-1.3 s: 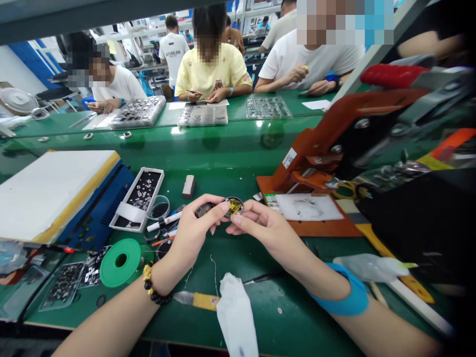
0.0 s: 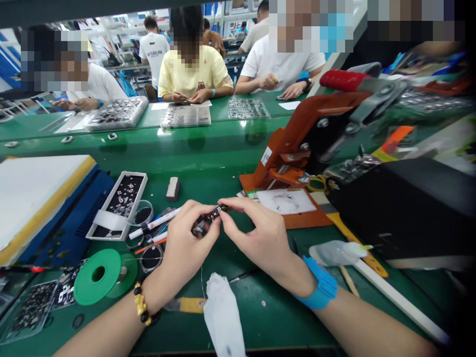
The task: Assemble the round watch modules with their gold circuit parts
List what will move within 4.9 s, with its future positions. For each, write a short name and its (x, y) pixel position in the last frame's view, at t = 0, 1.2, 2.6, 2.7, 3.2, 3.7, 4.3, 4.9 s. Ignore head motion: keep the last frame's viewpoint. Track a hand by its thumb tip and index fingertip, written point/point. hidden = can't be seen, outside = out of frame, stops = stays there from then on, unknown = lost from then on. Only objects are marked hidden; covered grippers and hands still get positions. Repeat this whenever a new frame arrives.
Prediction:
round black watch case half: (201, 226) (196, 220) (188, 212) stops
left hand: (216, 218)/(219, 214) (219, 213)/(219, 214) (212, 203)/(212, 201) (211, 204)/(211, 202) (212, 205)/(212, 201) (215, 210)/(216, 203) (217, 209)/(217, 197) (218, 206)/(212, 205)
right hand: (225, 212)/(220, 204) (223, 206)/(220, 205) (215, 210)/(219, 211) (214, 212)/(219, 212) (216, 210)/(219, 209) (219, 210)/(219, 206) (217, 208)/(218, 206) (223, 202)/(218, 199)

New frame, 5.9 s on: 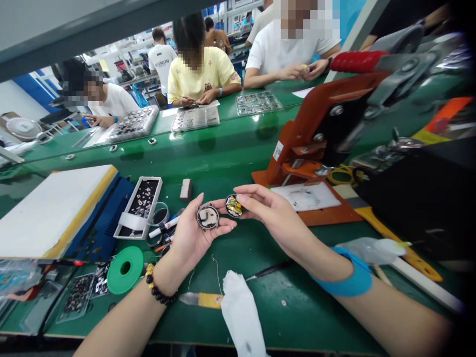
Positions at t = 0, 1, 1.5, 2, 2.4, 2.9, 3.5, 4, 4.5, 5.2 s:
round watch module with gold circuit: (235, 205) (245, 215) (247, 223) (248, 230) (248, 232) (247, 232) hidden hidden hidden (254, 228)
round black watch case half: (207, 216) (205, 221) (213, 221) (216, 222) (215, 225) (215, 225) (225, 217) stops
left hand: (203, 195)/(226, 202) (207, 199)/(223, 205) (211, 203)/(222, 198) (214, 195)/(233, 214) (211, 195)/(230, 212) (213, 195)/(230, 213) (221, 201)/(238, 217) stops
right hand: (236, 196)/(233, 193) (234, 201)/(226, 201) (221, 221)/(217, 222) (228, 225)/(218, 221) (224, 227)/(216, 222) (224, 228)/(217, 222) (227, 207)/(228, 215) (228, 207)/(230, 218) (228, 206)/(229, 218) (230, 201)/(236, 219)

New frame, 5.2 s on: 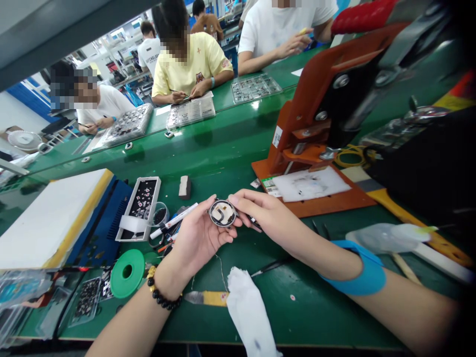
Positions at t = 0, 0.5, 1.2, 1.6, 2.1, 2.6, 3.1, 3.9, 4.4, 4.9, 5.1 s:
round watch module with gold circuit: (254, 223) (254, 223) (254, 225) (254, 221) (254, 216) (254, 211) (255, 213) stops
left hand: (215, 198)/(235, 211) (216, 197)/(233, 210) (218, 197)/(233, 210) (217, 197)/(231, 210) (217, 195)/(227, 207) (215, 193)/(222, 204) (216, 196)/(225, 202) (216, 200)/(220, 197) (217, 201)/(219, 194) stops
right hand: (227, 196)/(235, 215) (227, 197)/(232, 213) (225, 200)/(231, 214) (228, 205)/(225, 210) (227, 206)/(223, 210) (223, 207)/(220, 205) (221, 209)/(226, 209) (223, 216)/(220, 201) stops

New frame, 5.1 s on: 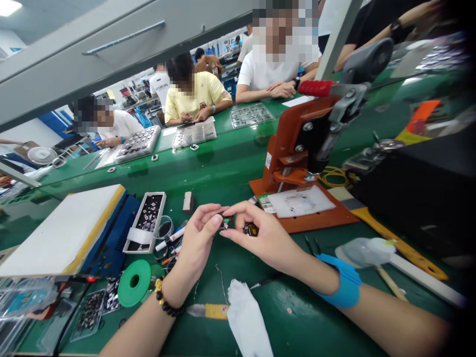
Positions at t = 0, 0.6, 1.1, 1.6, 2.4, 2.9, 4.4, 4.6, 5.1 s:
round watch module with gold circuit: (250, 229) (250, 229) (250, 229) (253, 222) (244, 228) (243, 224) (223, 212) stops
round black watch case half: (224, 221) (224, 221) (225, 221) (223, 218) (221, 231) (204, 222) stops
left hand: (221, 214)/(220, 208) (220, 214)/(220, 208) (221, 214)/(220, 209) (229, 220)/(233, 217) (240, 226)/(235, 223) (219, 210)/(219, 211) (220, 212)/(214, 212) (220, 212)/(215, 212) (219, 212)/(218, 213)
right hand: (222, 229)/(223, 217) (222, 228)/(223, 217) (222, 229)/(223, 218) (225, 219)/(226, 219) (223, 227)/(222, 229) (240, 214)/(226, 208) (231, 208)/(223, 204) stops

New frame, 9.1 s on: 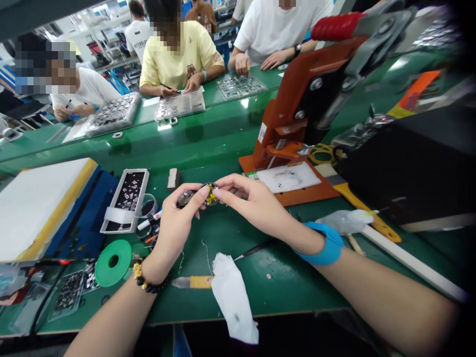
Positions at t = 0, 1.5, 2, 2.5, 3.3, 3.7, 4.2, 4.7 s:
round watch module with gold circuit: (210, 194) (251, 292) (241, 247) (241, 241) (258, 272) stops
round black watch case half: (185, 198) (222, 255) (223, 237) (221, 234) (237, 259) (230, 244) hidden hidden
black tweezers: (254, 250) (238, 200) (237, 195) (235, 193) (230, 175) (251, 164) (351, 304) (350, 326)
white cloth: (233, 297) (243, 346) (238, 261) (237, 244) (220, 233) stops
left hand: (207, 188)/(205, 189) (251, 294)/(238, 275) (244, 246)/(236, 249) (244, 239)/(236, 244) (256, 275)/(246, 268) (255, 254)/(235, 247) (256, 267)/(250, 244) (256, 281)/(268, 264)
right hand: (214, 190)/(211, 189) (228, 199)/(216, 189) (227, 185)/(217, 184) (229, 179)/(216, 181) (212, 191)/(211, 193) (217, 187)/(219, 184) (300, 292)/(307, 279) (304, 303)/(310, 298)

